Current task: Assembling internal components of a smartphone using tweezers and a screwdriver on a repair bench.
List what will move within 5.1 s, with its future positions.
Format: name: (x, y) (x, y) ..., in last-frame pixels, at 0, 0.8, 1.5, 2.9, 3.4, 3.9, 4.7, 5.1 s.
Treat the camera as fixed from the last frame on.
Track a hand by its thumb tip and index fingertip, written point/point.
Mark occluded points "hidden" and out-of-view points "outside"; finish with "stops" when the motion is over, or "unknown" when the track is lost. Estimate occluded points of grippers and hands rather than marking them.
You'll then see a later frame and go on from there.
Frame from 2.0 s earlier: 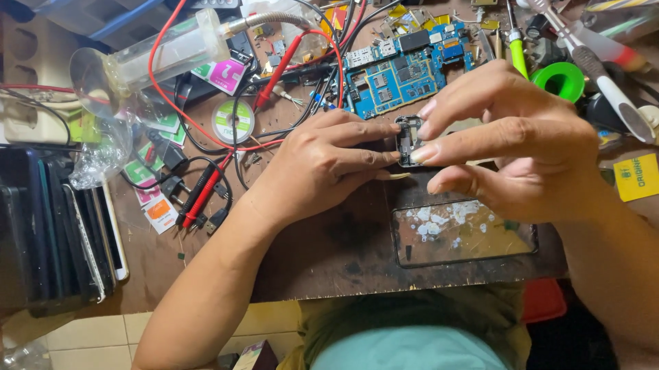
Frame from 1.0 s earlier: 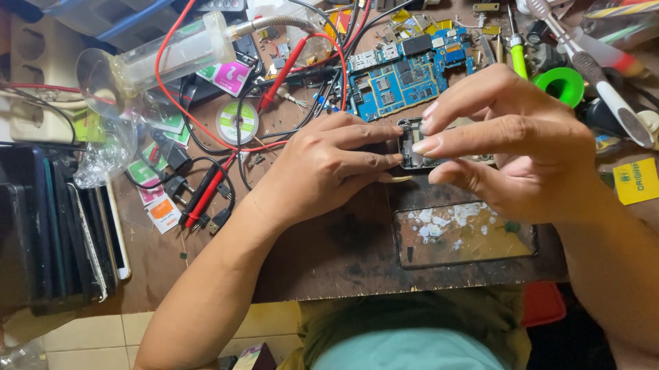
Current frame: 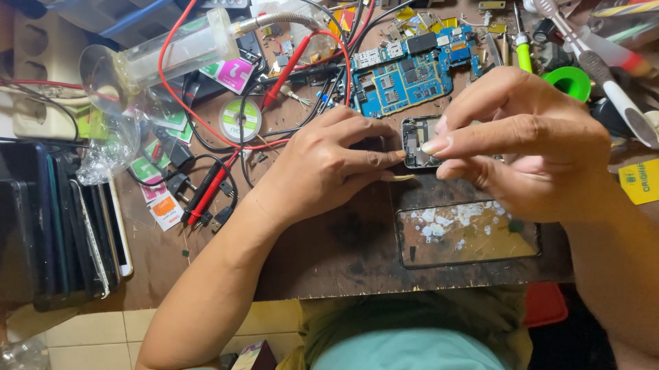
silver precision screwdriver: (437, 138) (441, 144) (501, 90) (401, 167) (375, 188) (373, 167) (364, 178) (363, 180)
metal tweezers: (493, 49) (493, 49) (493, 49) (493, 49) (493, 49) (530, 51) (499, 116) (497, 116)
left hand: (395, 172)/(405, 158) (395, 172)/(404, 158) (395, 175)/(404, 158) (389, 147)/(403, 133) (397, 159)/(402, 147) (407, 178)/(383, 160) (397, 175)/(405, 156) (396, 174)/(402, 156)
right hand: (443, 174)/(441, 148) (440, 148)/(454, 122) (495, 88)/(544, 34) (487, 76)/(521, 73) (505, 47)/(527, 50) (518, 50)/(547, 24) (471, 136)/(488, 116) (471, 134)/(489, 116)

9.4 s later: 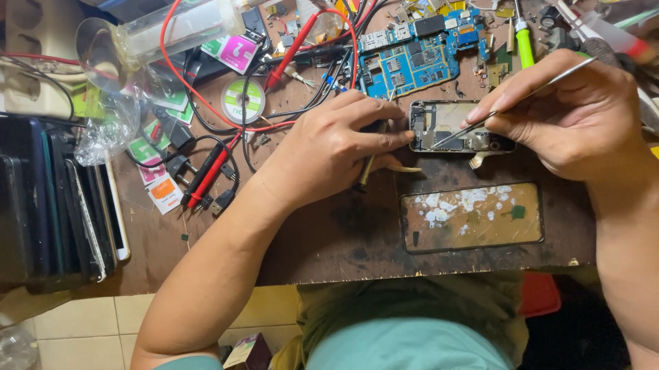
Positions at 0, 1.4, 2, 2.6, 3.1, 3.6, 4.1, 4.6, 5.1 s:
opened smartphone chassis: (459, 127) (459, 127) (459, 127) (460, 132) (460, 132) (462, 133) (466, 143) stops
metal tweezers: (512, 103) (567, 166) (570, 177) (548, 188) (521, 180) (507, 171) (499, 95) (489, 98) (531, 66)
left hand: (403, 158)/(411, 138) (406, 160)/(412, 139) (407, 161)/(413, 140) (407, 162)/(410, 142) (407, 159)/(407, 140) (403, 160)/(410, 139) (409, 179)/(416, 156) (410, 174)/(414, 149) (409, 164)/(417, 141)
right hand: (480, 124)/(499, 106) (486, 156)/(508, 147) (487, 152)/(509, 145) (483, 174)/(504, 166) (479, 155)/(503, 154) (484, 144)/(492, 142) (503, 71)/(512, 76) (494, 85)/(499, 86) (528, 68)/(530, 61)

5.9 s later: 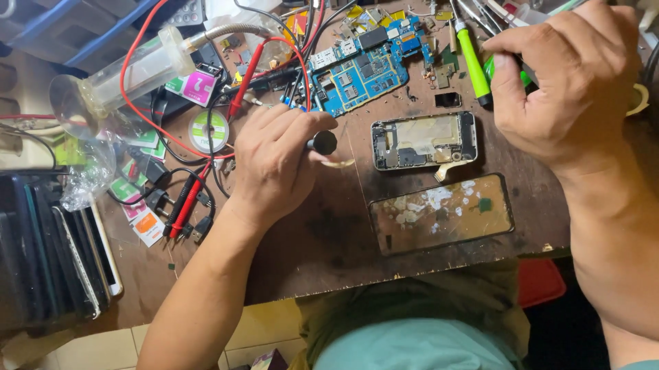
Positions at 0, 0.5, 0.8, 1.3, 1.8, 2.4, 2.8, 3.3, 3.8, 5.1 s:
silver precision screwdriver: (317, 143) (332, 131) (346, 136) (347, 134) (356, 139) (349, 140) (367, 159) (353, 170) stops
metal tweezers: (484, 26) (436, 37) stops
left hand: (318, 140)/(328, 130) (340, 134)/(331, 125) (357, 138)/(331, 143) (357, 138)/(328, 142) (362, 146)/(339, 140) (358, 141)/(329, 145) (379, 162)/(339, 165) (361, 173)/(326, 167) (362, 174)/(328, 168) (363, 173)/(334, 165)
right hand: (509, 47)/(499, 47) (485, 65)/(464, 60) (469, 69)/(466, 60) (457, 71)/(465, 64) (443, 172)/(436, 107) (429, 163)/(437, 97) (435, 187)/(440, 101) (464, 164)/(452, 97) (454, 158)/(449, 95) (450, 153)/(460, 79)

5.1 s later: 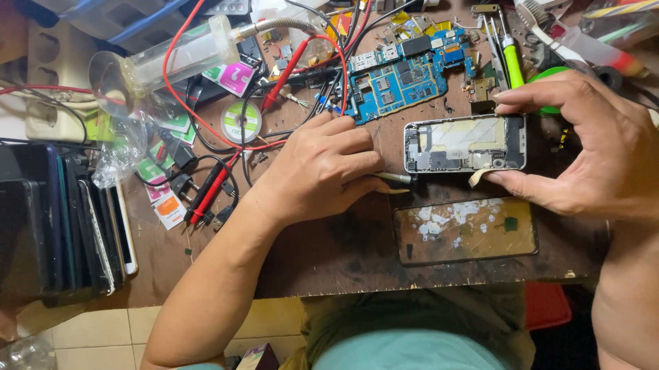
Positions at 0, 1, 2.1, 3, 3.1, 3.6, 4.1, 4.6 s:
opened smartphone chassis: (464, 144) (462, 146) (422, 79) (421, 102) (423, 106) (425, 106) (426, 107) (356, 42)
left hand: (396, 181)/(366, 170) (395, 189)/(367, 169) (378, 48)/(427, 16) (394, 58)/(418, 43) (394, 60)/(417, 46) (401, 61)/(432, 55) (400, 62)/(434, 56) (305, 18)/outside
right hand: (485, 171)/(507, 98) (481, 169)/(494, 109) (415, 173)/(466, 100) (450, 63)/(453, 34) (449, 63)/(452, 34) (465, 52)/(452, 39) (463, 54)/(450, 44) (377, 188)/(402, 160)

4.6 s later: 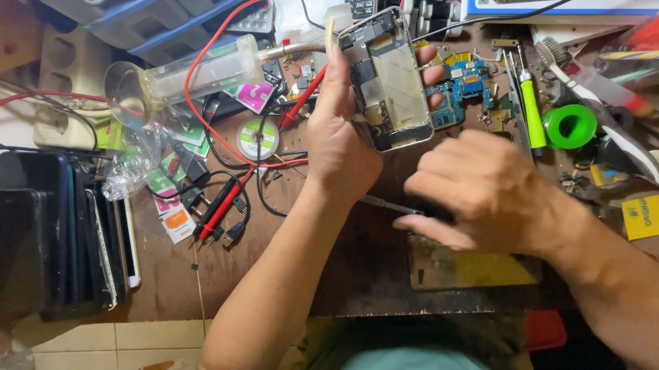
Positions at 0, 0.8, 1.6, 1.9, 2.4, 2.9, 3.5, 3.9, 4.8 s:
opened smartphone chassis: (386, 80) (438, 121) (464, 155) (463, 155) (463, 155) (464, 156) (470, 163) stops
silver precision screwdriver: (389, 206) (583, 99) (563, 94) (552, 107) (551, 112) (553, 112) (547, 127) (534, 122) (539, 120)
left hand: (334, 50)/(410, 36) (383, 78)/(425, 36) (428, 103)/(476, 84) (430, 103)/(476, 84) (428, 105)/(476, 87) (429, 104)/(474, 86) (443, 111)/(490, 96) stops
right hand: (393, 218)/(420, 192) (571, 135)/(582, 110) (550, 95)/(525, 90) (546, 94)/(585, 75) (547, 103)/(553, 92) (545, 106)/(595, 79) (538, 128)/(588, 99) (530, 147)/(572, 108) (545, 117)/(549, 80)

